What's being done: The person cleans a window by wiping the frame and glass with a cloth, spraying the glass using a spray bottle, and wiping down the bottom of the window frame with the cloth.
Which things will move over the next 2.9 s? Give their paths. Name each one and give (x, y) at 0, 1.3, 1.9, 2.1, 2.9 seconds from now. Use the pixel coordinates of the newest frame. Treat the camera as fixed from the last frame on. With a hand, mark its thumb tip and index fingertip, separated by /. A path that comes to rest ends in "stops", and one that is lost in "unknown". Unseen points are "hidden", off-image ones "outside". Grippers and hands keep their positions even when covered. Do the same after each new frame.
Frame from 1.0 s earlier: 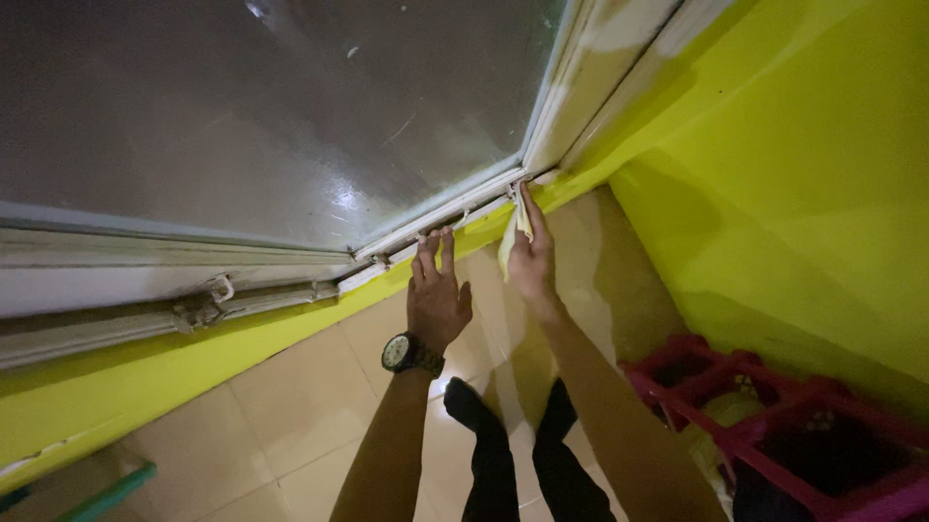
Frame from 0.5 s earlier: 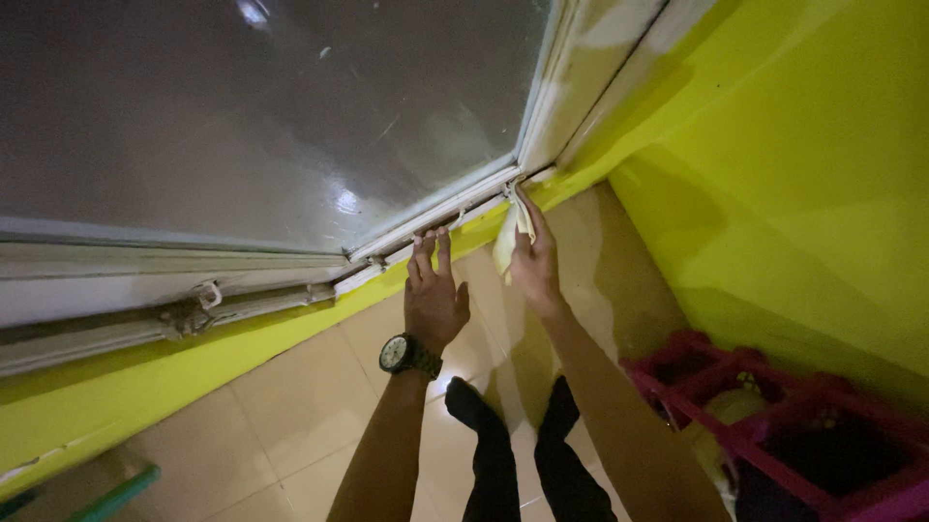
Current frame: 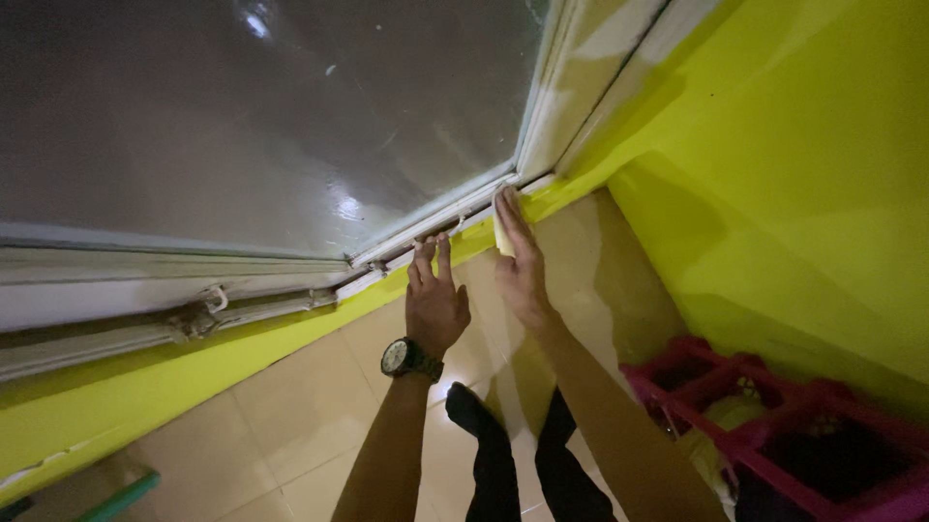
pale yellow cloth: (502, 228) (510, 247) (483, 240) (482, 237) (516, 240)
left hand: (463, 288)/(438, 236) (460, 293)/(437, 240) (457, 291)/(438, 241) (448, 304)/(439, 243) (453, 305)/(440, 245)
right hand: (506, 251)/(508, 193) (504, 260)/(510, 221) (499, 222)/(501, 208) (495, 222)/(509, 207) (517, 255)/(516, 208)

